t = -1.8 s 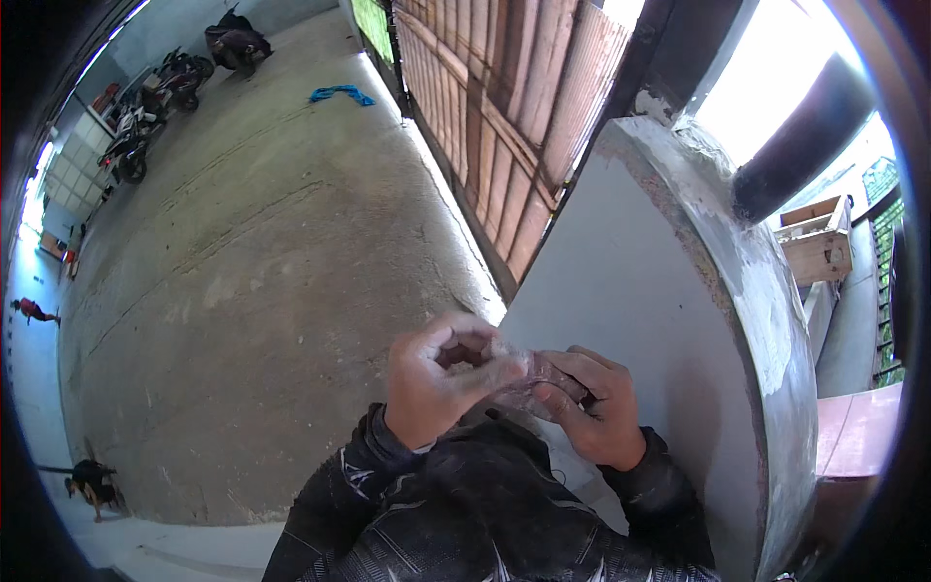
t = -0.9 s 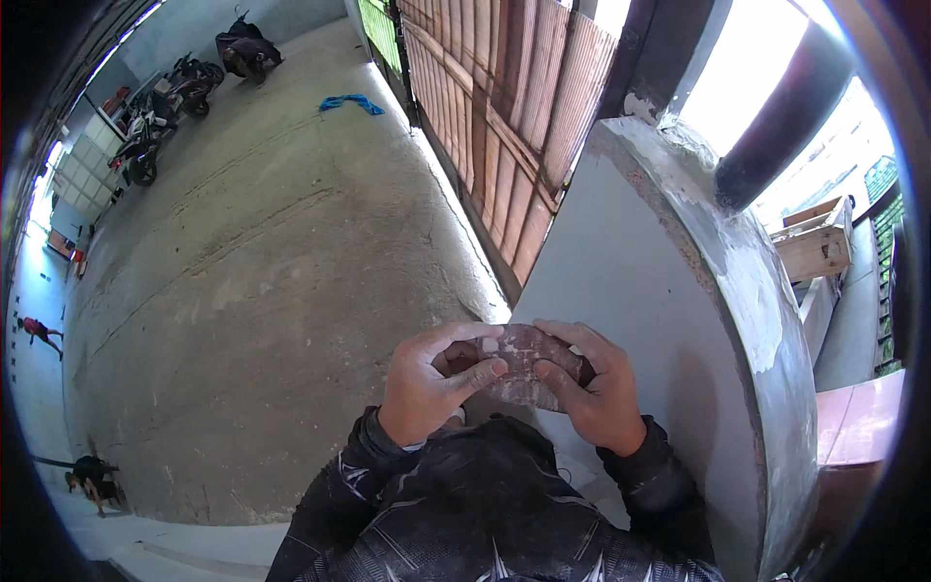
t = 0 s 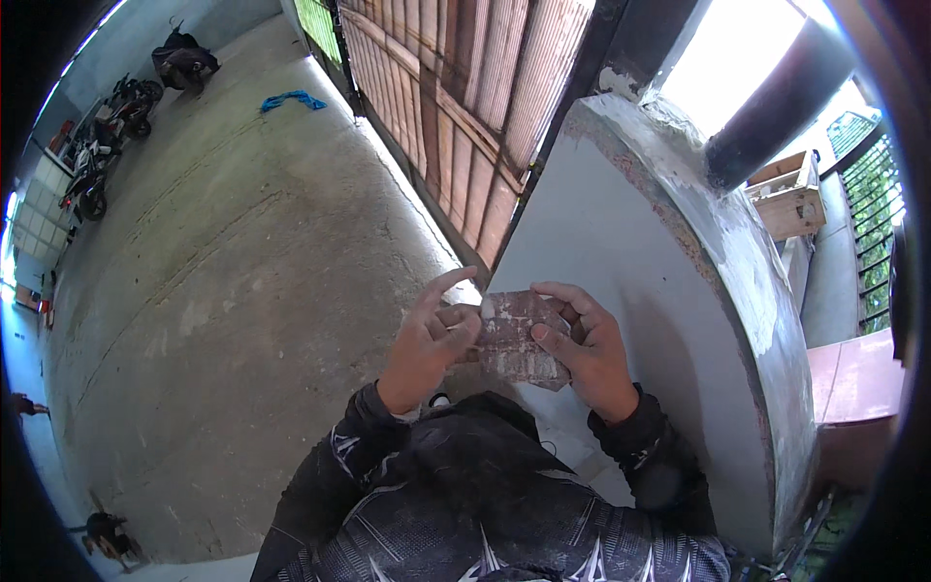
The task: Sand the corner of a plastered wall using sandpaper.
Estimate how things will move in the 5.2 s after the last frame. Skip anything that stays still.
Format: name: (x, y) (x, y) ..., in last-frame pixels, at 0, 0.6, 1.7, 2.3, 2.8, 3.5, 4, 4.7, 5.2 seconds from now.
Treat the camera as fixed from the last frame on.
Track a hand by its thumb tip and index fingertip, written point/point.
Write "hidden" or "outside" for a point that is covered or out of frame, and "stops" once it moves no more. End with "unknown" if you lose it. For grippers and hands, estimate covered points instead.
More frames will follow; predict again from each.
worn reddish-brown sandpaper: (519, 338) (516, 301) (520, 302) (520, 296) (513, 319) (513, 312) (486, 239) (550, 174) (582, 156)
left hand: (473, 315)/(476, 286) (495, 325)/(491, 302) (506, 319)/(505, 273) (508, 318)/(525, 301) (494, 320)/(513, 282) (521, 290)/(520, 278) (509, 237)/(508, 224) (563, 172)/(558, 144) (566, 175)/(567, 149)
right hand: (535, 333)/(534, 293) (528, 314)/(541, 272) (520, 342)/(534, 307) (526, 336)/(537, 298) (520, 332)/(530, 288) (533, 309)/(532, 287) (566, 291)/(574, 260) (578, 317)/(576, 294) (582, 310)/(578, 296)

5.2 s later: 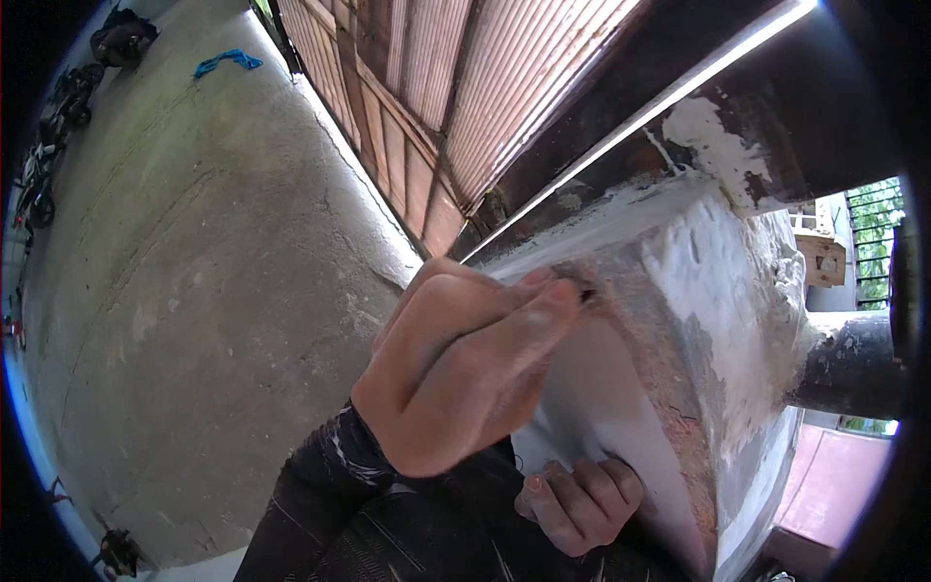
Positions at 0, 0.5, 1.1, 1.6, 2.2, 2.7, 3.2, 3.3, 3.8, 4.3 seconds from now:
worn reddish-brown sandpaper: (579, 295) (567, 304) (585, 308) (607, 321) (564, 313) (596, 297) (584, 294) (532, 288) (521, 277) (566, 277)
left hand: (539, 312)/(551, 303) (542, 322)/(558, 311) (547, 334)/(553, 322) (544, 346)/(560, 330) (546, 344)/(568, 326) (584, 346)/(556, 312) (597, 331)/(553, 324) (568, 313)/(526, 319) (571, 296)/(523, 306) (598, 310)/(561, 305)
right hand: (535, 482)/(530, 477) (543, 482)/(533, 473) (535, 481)/(536, 464) (522, 491)/(532, 470) (520, 483)/(531, 461) (521, 486)/(531, 464) (518, 488)/(528, 468) (516, 489)/(528, 468) (514, 485)/(529, 460) (522, 478)/(533, 457)

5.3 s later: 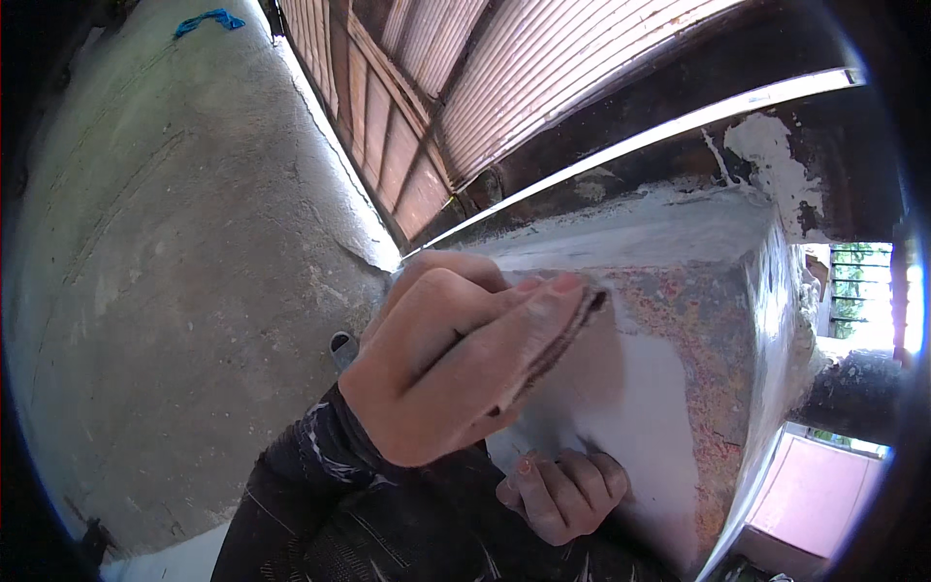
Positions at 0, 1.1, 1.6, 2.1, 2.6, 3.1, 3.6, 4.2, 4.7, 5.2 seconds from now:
worn reddish-brown sandpaper: (556, 349) (573, 387) (549, 363) (567, 362) (550, 340) (284, 401) (286, 324) (361, 443) (436, 434) (532, 348)
left hand: (544, 327)/(570, 297) (576, 331)/(602, 299) (565, 317)/(585, 285) (574, 313)/(596, 284) (572, 291)/(599, 268) (302, 402)/(295, 393) (295, 347)/(308, 334) (348, 428)/(382, 409) (417, 411)/(424, 399) (507, 73)/(705, 259)
right hand: (506, 484)/(517, 464) (508, 484)/(521, 461) (508, 477)/(520, 455) (515, 473)/(517, 456) (525, 426)/(530, 413) (461, 445)/(460, 433) (308, 478)/(318, 471) (369, 461)/(410, 464) (445, 463)/(481, 453) (514, 319)/(560, 376)

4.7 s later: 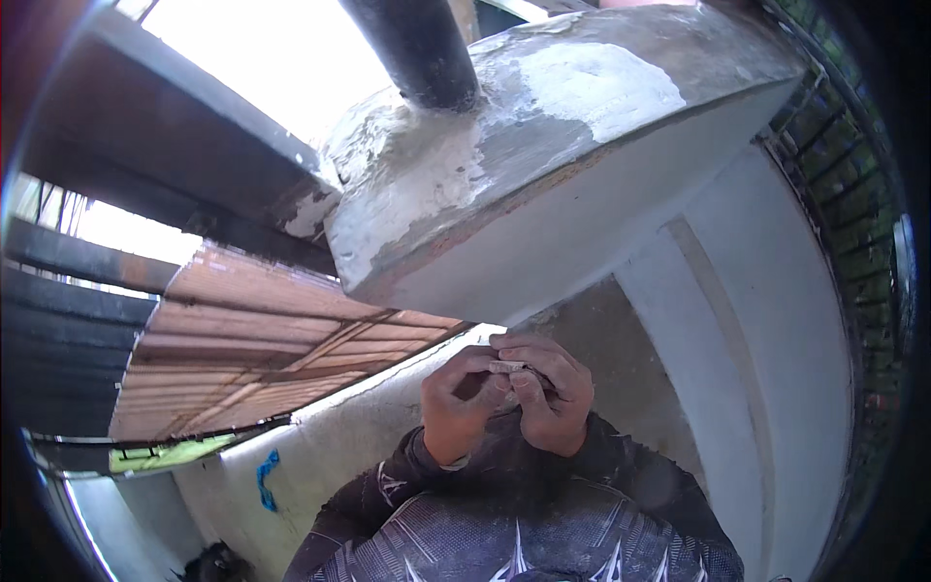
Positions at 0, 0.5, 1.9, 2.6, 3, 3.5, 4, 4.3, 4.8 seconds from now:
worn reddish-brown sandpaper: (505, 370) (428, 332) (388, 339) (382, 328) (385, 343) (372, 345) (395, 343) (405, 336) (398, 339)
left hand: (498, 375)/(495, 367) (312, 380)/(350, 295) (378, 362)/(367, 307) (413, 333)/(337, 352) (389, 312)/(311, 329) (419, 327)/(355, 352) (401, 312)/(328, 327) stops
right hand: (511, 373)/(509, 350) (422, 334)/(434, 325) (387, 316)/(400, 314) (397, 317)/(411, 312) (385, 307)/(395, 298) (385, 308)/(394, 299) (392, 320)/(406, 299) (388, 318)/(412, 298) (386, 310)/(411, 295)

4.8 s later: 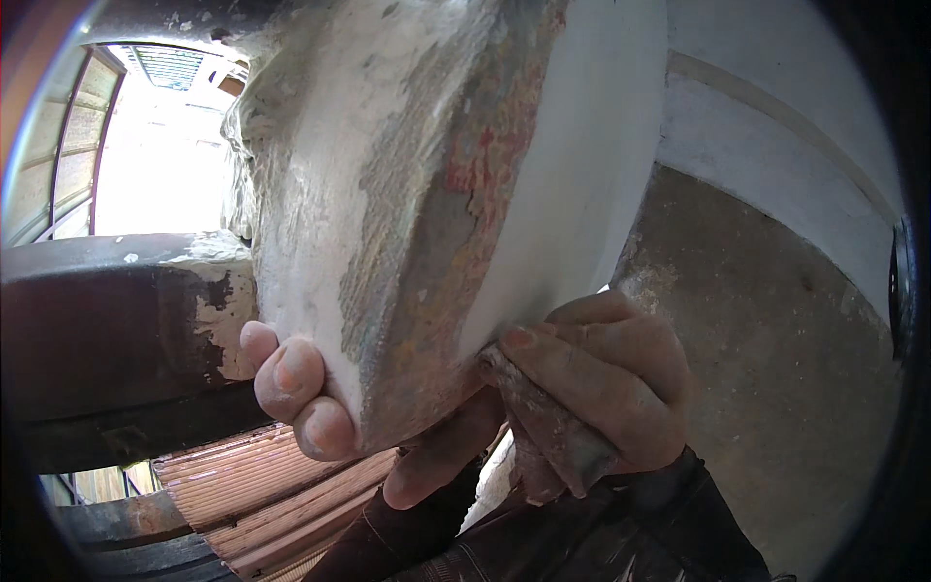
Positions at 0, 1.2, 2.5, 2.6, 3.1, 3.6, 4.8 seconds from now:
worn reddish-brown sandpaper: (547, 429) (528, 463) (602, 371) (602, 337) (573, 351) (623, 251) (531, 378)
left hand: (523, 395)/(400, 545) (499, 427)/(411, 521) (481, 469)/(409, 402) (475, 451)/(410, 399) (521, 408)/(434, 458) (498, 462)/(415, 422) (470, 450)/(407, 399)
right hand: (493, 393)/(519, 343) (477, 393)/(514, 363) (517, 372)/(514, 335) (465, 396)/(502, 306) (489, 308)/(525, 238) (534, 232)/(571, 183) (589, 137)/(610, 129)

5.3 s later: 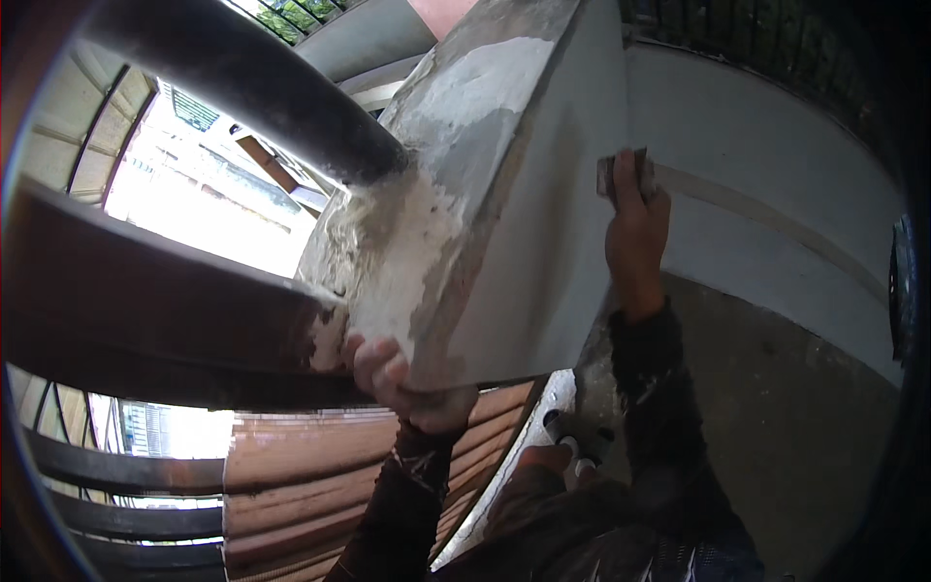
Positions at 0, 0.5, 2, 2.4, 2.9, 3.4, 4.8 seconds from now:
worn reddish-brown sandpaper: (623, 176) (641, 466) (601, 507) (605, 524) (604, 549) (605, 540) (626, 536)
left hand: (418, 426)/(398, 361) (602, 534)/(564, 476) (544, 502)/(550, 474) (549, 522)/(586, 471) (534, 554)/(593, 497) (559, 519)/(567, 470) (604, 543)/(624, 501)
right hand: (620, 168)/(605, 171) (719, 448)/(647, 442) unknown

